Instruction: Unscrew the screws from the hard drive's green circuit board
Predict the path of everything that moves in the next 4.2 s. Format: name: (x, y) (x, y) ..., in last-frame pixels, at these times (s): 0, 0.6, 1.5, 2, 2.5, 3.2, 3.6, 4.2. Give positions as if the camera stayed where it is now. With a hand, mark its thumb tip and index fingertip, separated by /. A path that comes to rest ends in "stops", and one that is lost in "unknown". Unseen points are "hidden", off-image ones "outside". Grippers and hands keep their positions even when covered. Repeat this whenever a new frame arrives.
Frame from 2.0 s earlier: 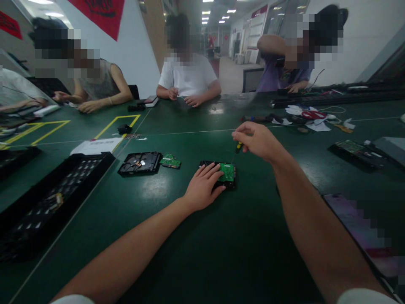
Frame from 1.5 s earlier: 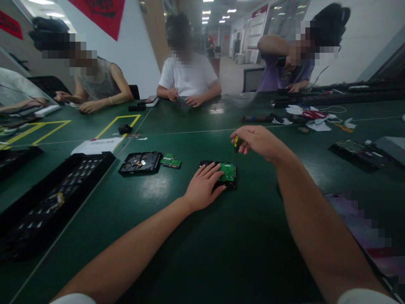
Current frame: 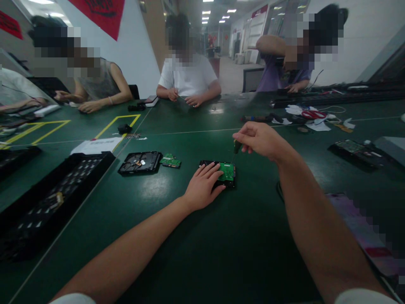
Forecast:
right hand: (230, 136)/(237, 140) (228, 136)/(230, 140) (232, 137)/(236, 136) (233, 135)/(242, 136) (234, 135)/(227, 136) (234, 136)/(232, 136) (235, 136)/(229, 135) (234, 135)/(233, 135)

